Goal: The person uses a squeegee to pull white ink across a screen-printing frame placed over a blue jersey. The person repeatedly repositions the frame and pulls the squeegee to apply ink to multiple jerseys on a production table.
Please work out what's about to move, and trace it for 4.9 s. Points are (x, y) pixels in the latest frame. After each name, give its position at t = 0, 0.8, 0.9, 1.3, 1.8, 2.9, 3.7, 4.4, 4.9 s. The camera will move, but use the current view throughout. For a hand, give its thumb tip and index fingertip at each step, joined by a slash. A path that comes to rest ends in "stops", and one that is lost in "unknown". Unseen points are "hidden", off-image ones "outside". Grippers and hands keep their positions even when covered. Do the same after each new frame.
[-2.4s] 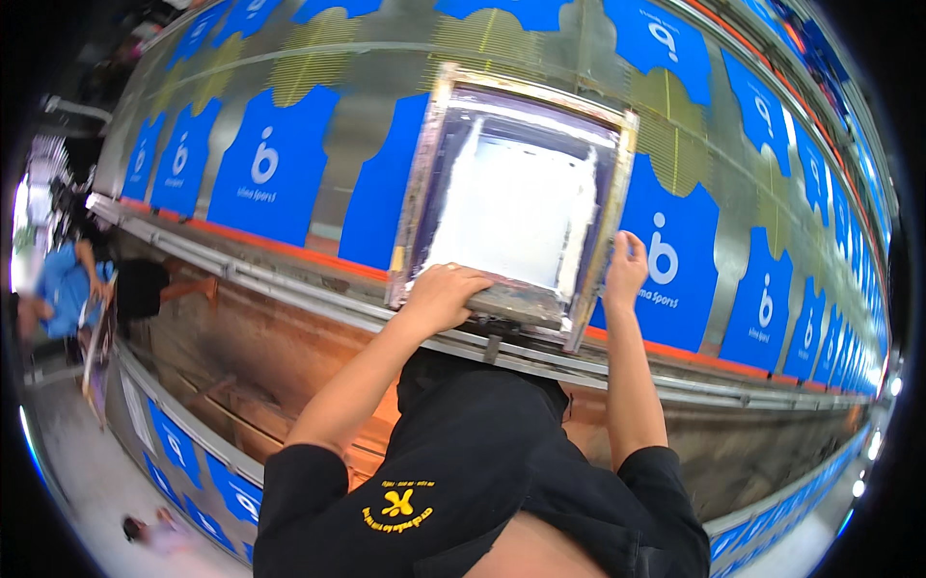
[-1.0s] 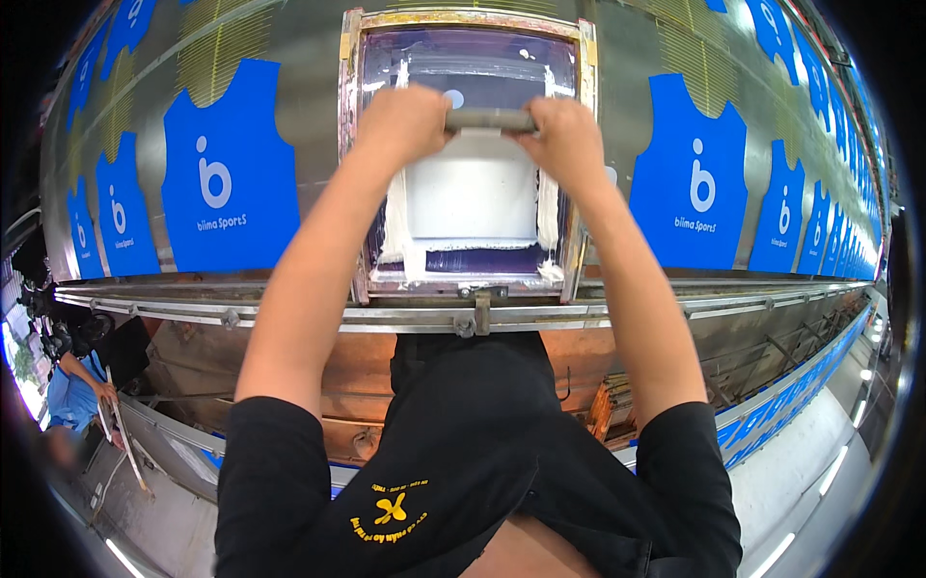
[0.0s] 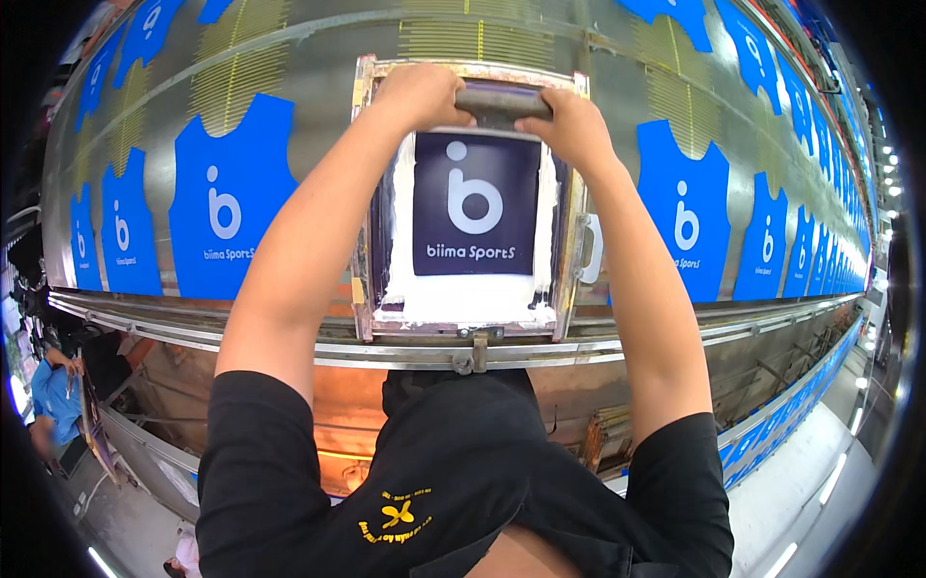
screen-printing frame with purple mesh: (472, 199) (472, 199) (472, 199) (472, 199) (472, 199) (467, 203) (243, 204) stops
ink-covered squeegee: (496, 101) (491, 100) (490, 115) (476, 287) (488, 267) (474, 306) (250, 300) (240, 128) (239, 233)
left hand: (472, 125)/(445, 105) (468, 116)/(445, 98) (465, 134)/(441, 116) (457, 295)/(440, 282) (475, 291)/(451, 261) (436, 328)/(451, 304) (226, 316)/(234, 290) (217, 148)/(219, 134) (226, 247)/(223, 235)
right hand: (515, 126)/(540, 116) (511, 119)/(543, 111) (507, 129)/(535, 121) (503, 298)/(521, 286) (525, 250)/(537, 242) (613, 187)/(615, 181) (337, 193)/(348, 192) (275, 149)/(302, 133) (261, 240)/(261, 228)

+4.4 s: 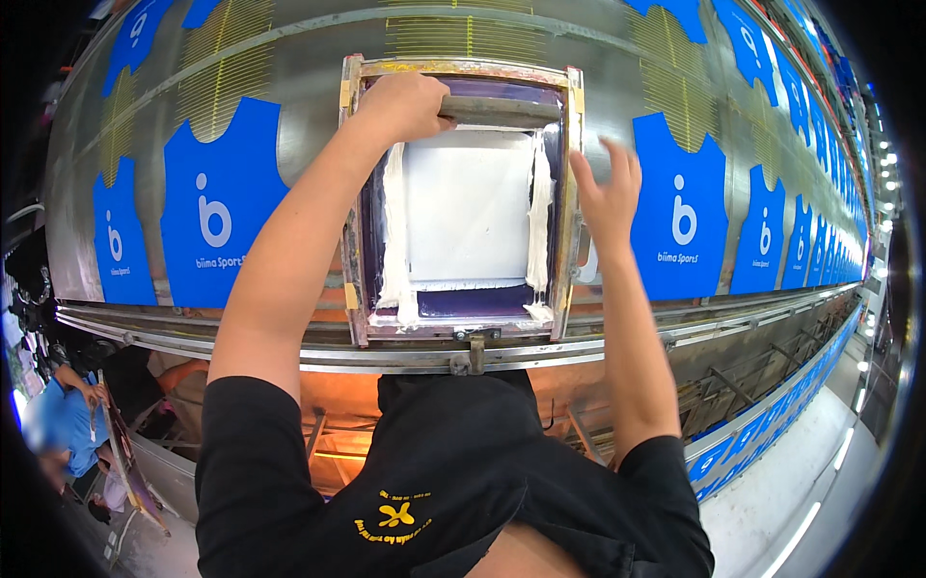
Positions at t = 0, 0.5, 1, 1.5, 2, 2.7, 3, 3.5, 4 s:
ink-covered squeegee: (485, 111) (469, 235) (479, 346) (479, 96) (475, 264) (472, 291) (457, 278) (488, 194) (480, 143)
left hand: (444, 126)/(437, 109) (442, 250)/(434, 235) (438, 363)/(442, 335) (462, 115)/(433, 96) (456, 285)/(431, 265) (448, 300)/(432, 285) (442, 296)/(408, 277) (464, 216)/(445, 186) (449, 167)/(456, 140)
right hand: (575, 154)/(597, 146) (502, 245)/(516, 231) (520, 360)/(519, 341) (500, 113)/(528, 102) (499, 281)/(518, 261) (496, 301)/(516, 285) (474, 293)/(502, 277) (610, 197)/(609, 197) (593, 198)/(590, 201)

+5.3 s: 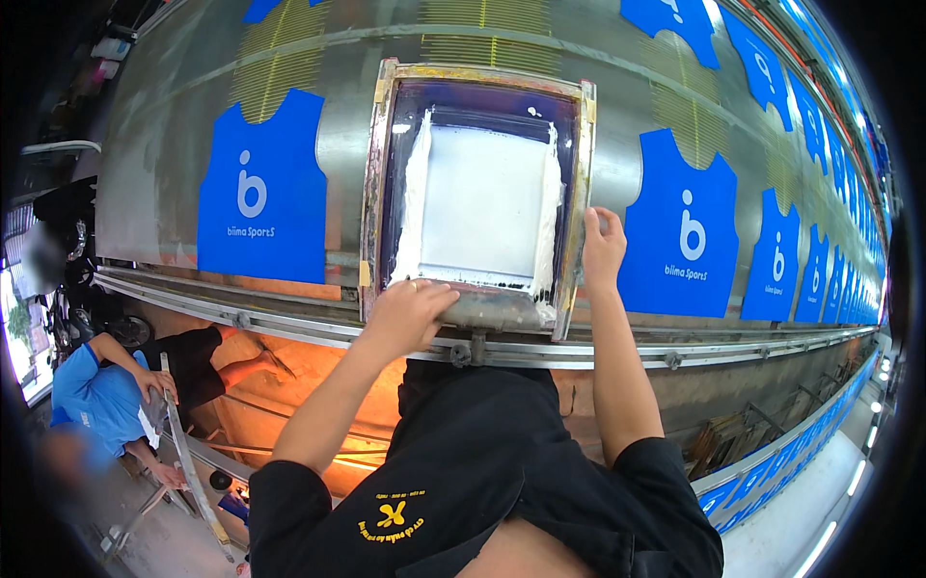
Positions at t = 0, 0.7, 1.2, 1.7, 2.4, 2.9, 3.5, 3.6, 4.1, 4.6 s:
ink-covered squeegee: (477, 306) (504, 118) (490, 180) (480, 327) (497, 145) (496, 159) (480, 293) (485, 285) (491, 263) (499, 121)
left hand: (434, 322)/(453, 294) (469, 126)/(464, 114) (454, 187)/(449, 174) (434, 345)/(451, 318) (469, 160)/(458, 148) (468, 178)/(461, 159) (452, 299)/(443, 286) (458, 291)/(447, 279) (470, 281)/(456, 256) (465, 133)/(474, 114)
right hand: (589, 209)/(590, 211) (600, 183)/(618, 181) (512, 195)/(531, 182) (514, 354)/(513, 334) (516, 160)/(540, 145) (513, 175)/(547, 167) (508, 301)/(519, 285) (510, 298)/(527, 284) (537, 241)/(545, 242) (601, 214)/(597, 217)

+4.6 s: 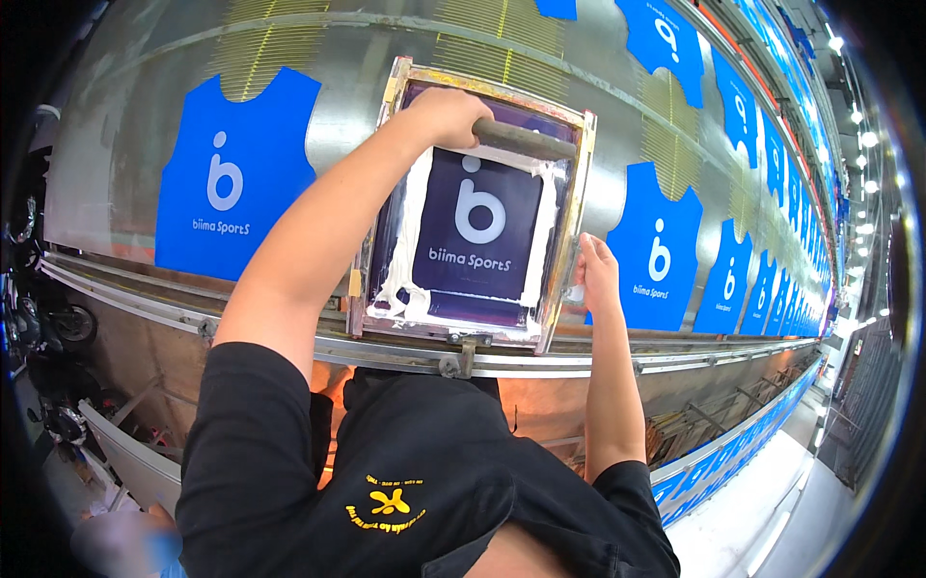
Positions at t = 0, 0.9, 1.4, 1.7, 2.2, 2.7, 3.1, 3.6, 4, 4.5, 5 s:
screen-printing frame with purple mesh: (475, 208) (357, 191) (244, 184) (255, 186) (235, 183) stops
ink-covered squeegee: (506, 139) (350, 301) (213, 276) (230, 149) (250, 97) (222, 281) (224, 199) (226, 213) (239, 134) (217, 278) (232, 253)
left hand: (472, 146)/(480, 126) (318, 311)/(336, 284) (187, 290)/(197, 265) (205, 163)/(210, 154) (231, 116)/(224, 106) (203, 296)/(203, 282) (207, 217)/(202, 199) (209, 220)/(203, 208) (218, 156)/(215, 139) (206, 281)/(197, 266) (212, 275)/(213, 248)
right hand: (585, 237)/(578, 237) (503, 193)/(505, 190) (325, 194)/(338, 197) (328, 196)/(344, 196) (260, 105)/(281, 87) (246, 308)/(240, 289) (236, 216)/(255, 198) (246, 223)/(251, 205) (242, 149)/(275, 133) (236, 288)/(239, 270) (239, 262)/(276, 252)

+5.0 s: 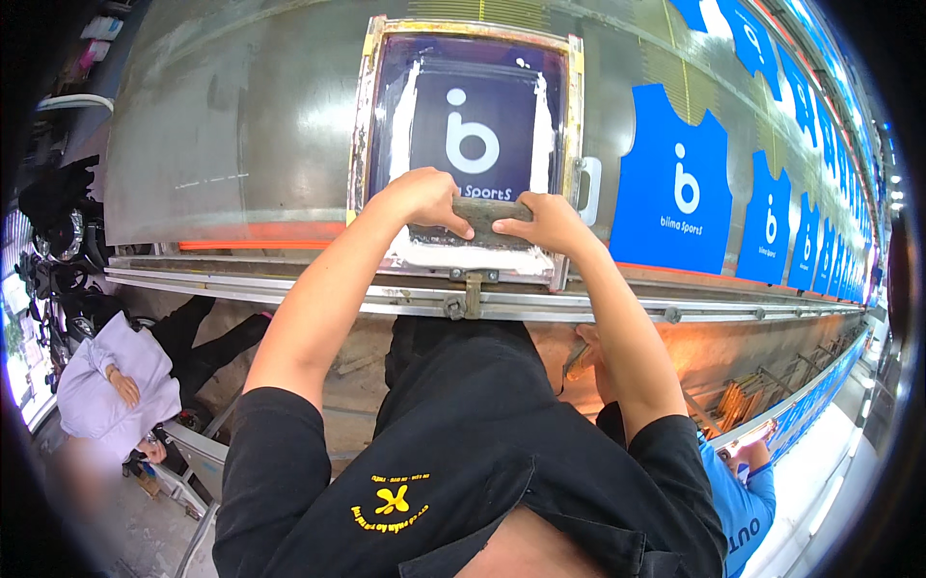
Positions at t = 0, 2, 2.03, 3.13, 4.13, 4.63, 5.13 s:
screen-printing frame with purple mesh: (467, 149) (259, 140) (259, 138) (263, 131) (243, 132) (224, 156) (91, 248)
ink-covered squeegee: (477, 221) (172, 189) (168, 190) (104, 209) (114, 198) (120, 249) (70, 354)
left hand: (461, 244)/(441, 217) (144, 192)/(177, 188) (138, 193)/(169, 190) (90, 196)/(107, 201) (96, 193)/(116, 196) (95, 268)/(129, 254) (68, 372)/(77, 355)
right hand: (495, 229)/(525, 220) (296, 151)/(320, 144) (293, 153)/(318, 144) (276, 155)/(310, 137) (302, 162)/(334, 145) (233, 163)/(251, 155) (81, 280)/(90, 270)

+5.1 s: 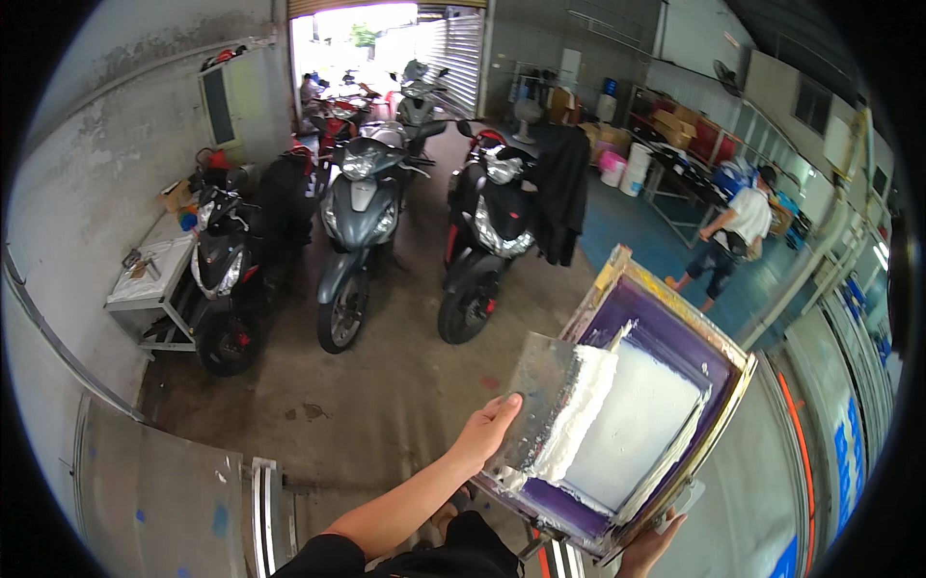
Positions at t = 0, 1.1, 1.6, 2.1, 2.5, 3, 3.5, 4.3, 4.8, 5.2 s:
screen-printing frame with purple mesh: (625, 412) (635, 256) (668, 210) (752, 288) (796, 349) (826, 438) (701, 574) outside outside outside
ink-covered squeegee: (553, 410) (593, 215) (609, 186) (726, 240) (791, 296) (833, 395) (775, 549) hidden hidden hidden
left hand: (518, 389)/(523, 397) (582, 193)/(585, 213) (607, 167)/(610, 180) (722, 217)/(729, 232) (795, 270)/(795, 290) (842, 375)/(835, 396) (790, 552)/(770, 556) unknown
right hand: (684, 514)/(669, 499) (648, 310)/(649, 314) (686, 261)/(685, 264) (739, 329)/(741, 346) (779, 391)/(778, 402) (808, 470)/(805, 476) (693, 524)/(684, 527) outside/(681, 577) outside outside

